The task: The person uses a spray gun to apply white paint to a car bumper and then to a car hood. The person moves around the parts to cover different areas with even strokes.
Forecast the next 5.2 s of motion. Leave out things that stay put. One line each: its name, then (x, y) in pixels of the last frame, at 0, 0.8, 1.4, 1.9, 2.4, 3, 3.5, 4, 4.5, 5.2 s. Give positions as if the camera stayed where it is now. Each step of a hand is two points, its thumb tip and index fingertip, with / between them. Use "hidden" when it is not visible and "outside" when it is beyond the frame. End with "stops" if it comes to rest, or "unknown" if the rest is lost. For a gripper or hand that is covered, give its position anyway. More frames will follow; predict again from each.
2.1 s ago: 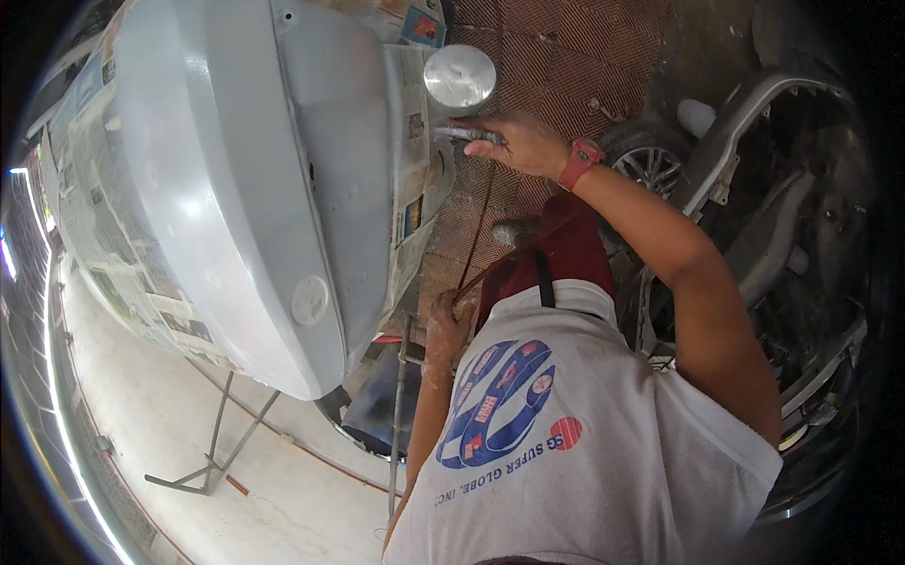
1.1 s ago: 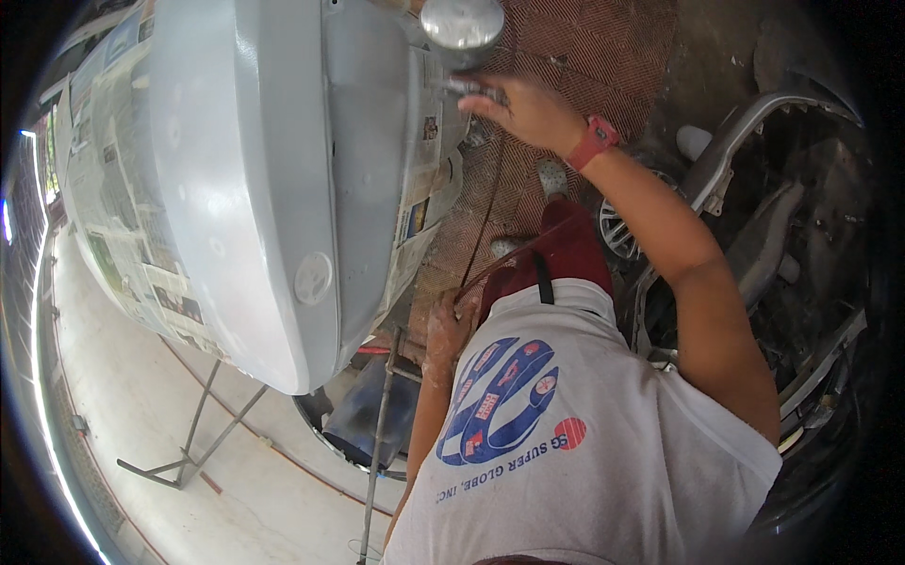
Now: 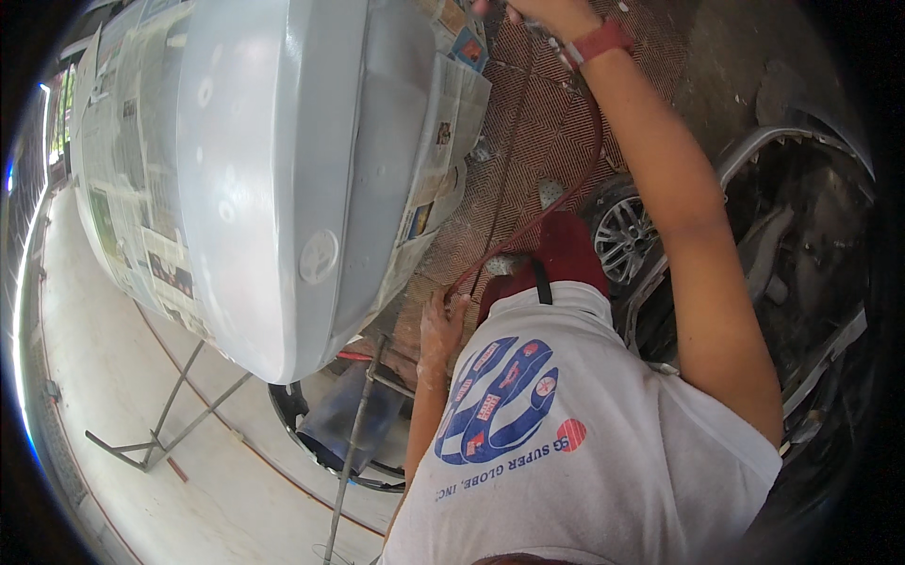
metal spray gun with paint cup: hidden (509, 72) (465, 153) (446, 147) outside (421, 21) (458, 35) (402, 315) (360, 379) (393, 346)
red air hose: (568, 192) (528, 253) (494, 298) (478, 309) (524, 240) (553, 251) (493, 245) (461, 341) (447, 377) (455, 370)
left hand: (468, 299)/(443, 287) (463, 322)/(449, 318) (456, 333)/(446, 332) (453, 332)/(446, 329) (453, 317)/(447, 314) (449, 311)/(448, 310) (450, 316)/(448, 316) (440, 360)/(440, 360) (448, 380)/(452, 378) (462, 377)/(469, 374)
right hand: outside (492, 97)/(503, 90) (456, 192)/(462, 167) (434, 186)/(449, 169) (426, 19)/(454, 4) (417, 56)/(445, 64) (450, 83)/(465, 70) (411, 346)/(396, 314) (372, 400)/(359, 377) (403, 364)/(389, 347)

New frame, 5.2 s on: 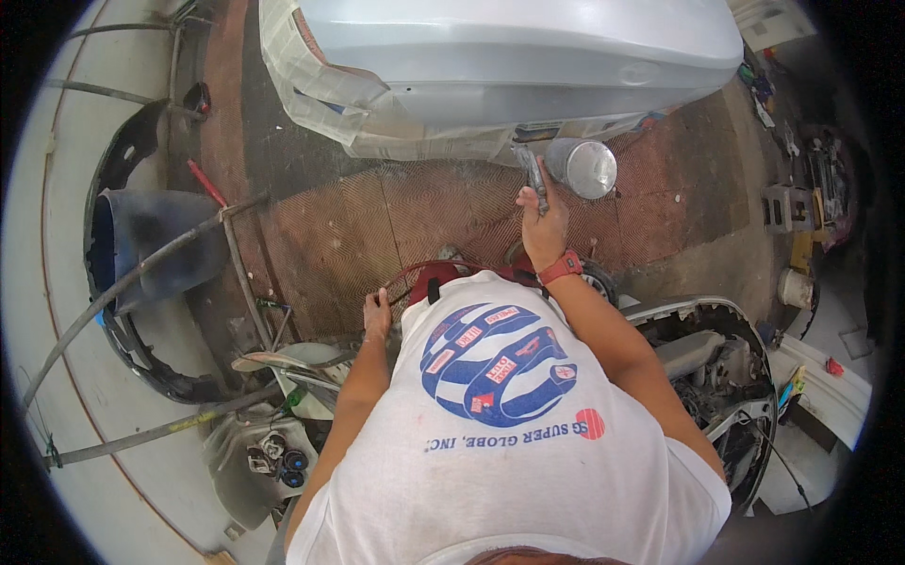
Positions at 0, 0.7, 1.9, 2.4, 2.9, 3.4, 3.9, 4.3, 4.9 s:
metal spray gun with paint cup: (556, 162) (544, 163) (690, 135) (754, 134) (776, 120) (731, 123) (616, 101) (456, 74) (500, 49)
red air hose: (450, 261) (452, 270) (585, 258) (665, 225) (699, 191) (637, 254) (509, 267) (454, 260) (473, 254)
left hand: (382, 288)/(379, 295) (375, 298)/(370, 306) (445, 250)/(429, 246) (536, 216)/(517, 203) (590, 208)/(564, 190) (481, 230)/(459, 228) (400, 261)/(389, 262) (370, 275)/(364, 279) (380, 276)/(374, 282)
right hand: (520, 186)/(533, 160) (515, 181)/(529, 162) (679, 150)/(663, 157) (749, 138)/(734, 144) (770, 113)/(759, 118) (722, 134)/(705, 140) (587, 123)/(580, 117) (419, 111)/(438, 89) (469, 78)/(475, 77)

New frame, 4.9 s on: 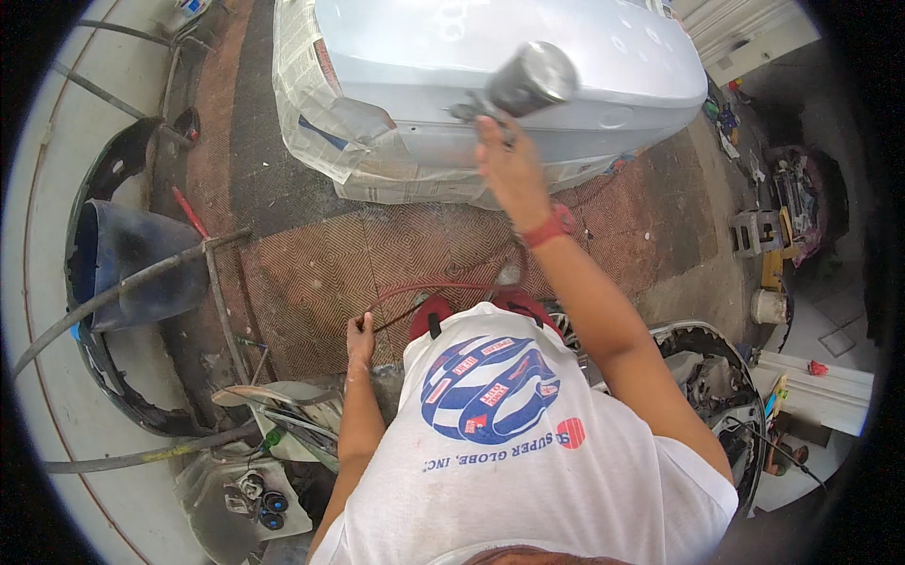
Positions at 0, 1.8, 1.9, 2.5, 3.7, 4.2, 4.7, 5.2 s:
metal spray gun with paint cup: (506, 96) (749, 121) (748, 121) (673, 117) (604, 60) (731, 109) (756, 96) outside
red air hose: (467, 287) (685, 217) (683, 220) (582, 295) (552, 292) (656, 261) (693, 204) (654, 167)
left hand: (369, 312)/(361, 318) (584, 246)/(559, 230) (579, 247)/(555, 230) (434, 272)/(418, 269) (412, 285)/(404, 281) (517, 254)/(501, 243) (577, 218)/(556, 207) (507, 241)/(486, 242)
right hand: (481, 120)/(480, 121) (742, 116)/(733, 130) (740, 116)/(731, 130) (667, 125)/(650, 135) (591, 62)/(580, 83) (726, 109)/(714, 122) (750, 92)/(739, 100) outside/(614, 4)

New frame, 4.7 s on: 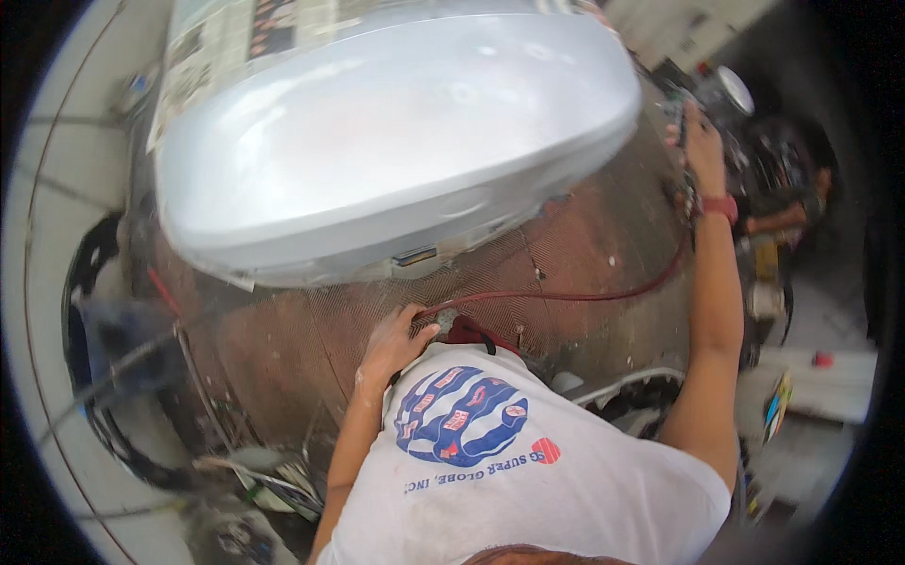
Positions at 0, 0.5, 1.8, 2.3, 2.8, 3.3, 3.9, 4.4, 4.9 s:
metal spray gun with paint cup: (701, 102) (311, 51) (197, 66) (203, 81) outside (224, 123) outside (339, 81) outside
red air hose: (587, 297) (475, 297) (439, 187) (466, 221) (467, 220) (480, 281) (500, 232) (538, 289) (547, 219)
left hand: (435, 328)/(418, 313) (362, 360)/(350, 357) (418, 357)/(399, 358) (418, 374)/(403, 375) (424, 379)/(407, 376) (417, 383)/(400, 382) (427, 375)/(414, 373) (431, 377)/(420, 378) (452, 365)/(441, 369)
right hand: (689, 101)/(678, 113) (321, 57)/(341, 93) (193, 92)/(227, 81) (198, 93)/(234, 92) (239, 27)/(273, 26) (226, 134)/(272, 132) outside (356, 81)/(397, 99) outside

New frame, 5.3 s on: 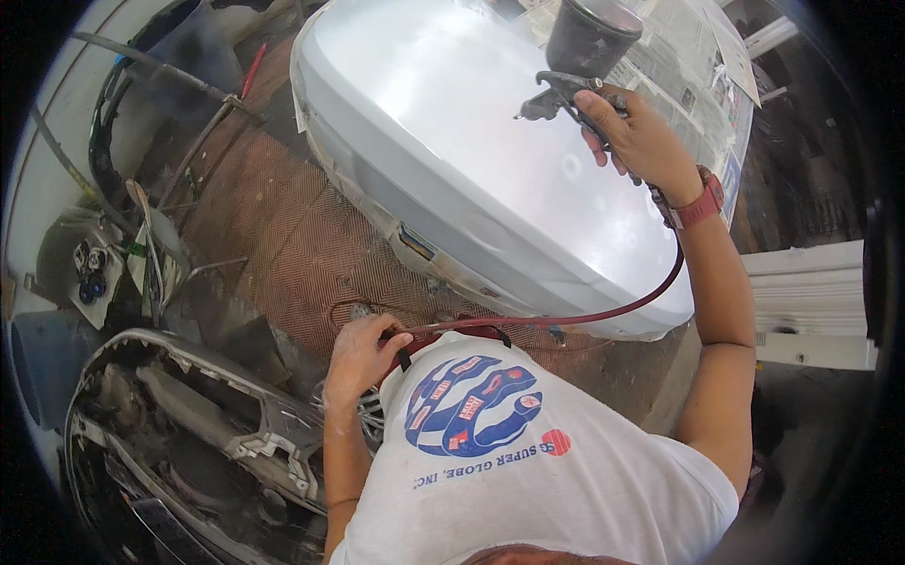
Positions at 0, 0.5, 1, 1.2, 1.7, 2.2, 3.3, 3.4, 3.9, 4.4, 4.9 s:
metal spray gun with paint cup: (577, 73) (637, 54) (630, 91) (612, 124) (685, 99) (681, 146) (705, 177) (696, 204) (717, 185) (736, 182) (717, 245)
red air hose: (580, 319) (623, 315) (615, 362) (598, 391) (613, 375) (638, 386) (656, 392) (653, 400) (664, 394) (674, 385) (673, 409)
left hand: (410, 337)/(396, 333) (456, 367)/(444, 359) (456, 403)/(444, 394) (439, 417)/(427, 409) (448, 429)/(435, 419) (488, 416)/(476, 409) (513, 414)/(501, 406) (510, 414)/(498, 407) (517, 416)/(505, 407) (534, 418)/(523, 410) (535, 416)/(523, 411)
right hand: (580, 90)/(591, 129) (627, 56)/(624, 76) (618, 103)/(626, 131) (613, 147)/(611, 166) (666, 96)/(660, 118) (670, 160)/(668, 181) (697, 194)/(686, 200) (690, 224)/(679, 230) (713, 195)/(698, 202) (724, 192)/(711, 193) (719, 260)/(704, 267)

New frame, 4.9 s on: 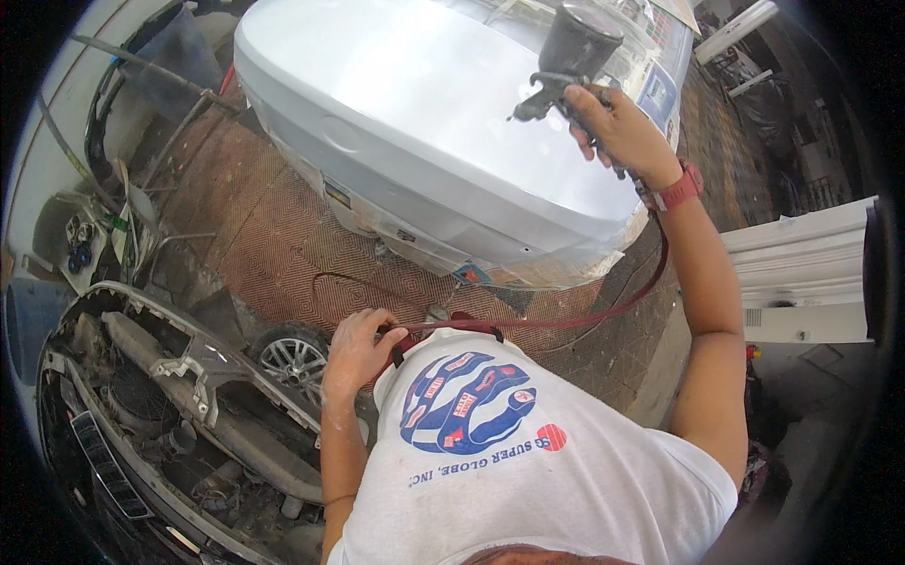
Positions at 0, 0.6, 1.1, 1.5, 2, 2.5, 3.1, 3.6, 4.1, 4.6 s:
metal spray gun with paint cup: (564, 76) (641, 55) (596, 119) (665, 90) (644, 141) (678, 136) (622, 84) (669, 113) (697, 239) (673, 292)
red air hose: (580, 319) (610, 289) (601, 330) (610, 328) (592, 375) (603, 380) (609, 344) (614, 350) (581, 410) (568, 407)
left hand: (403, 333)/(391, 327) (439, 334)/(428, 324) (445, 342)/(433, 335) (432, 355)/(421, 345) (433, 380)/(422, 372) (428, 381)/(418, 373) (442, 370)/(430, 363) (447, 370)/(439, 361) (431, 361)/(426, 352) (441, 364)/(434, 355)
right hand: (566, 87)/(568, 117) (626, 64)/(625, 72) (604, 134)/(603, 159) (654, 88)/(646, 105) (634, 157)/(632, 177) (669, 144)/(659, 163) (620, 88)/(611, 114) (656, 120)/(648, 133) (690, 250)/(675, 257) (663, 312)/(650, 302)

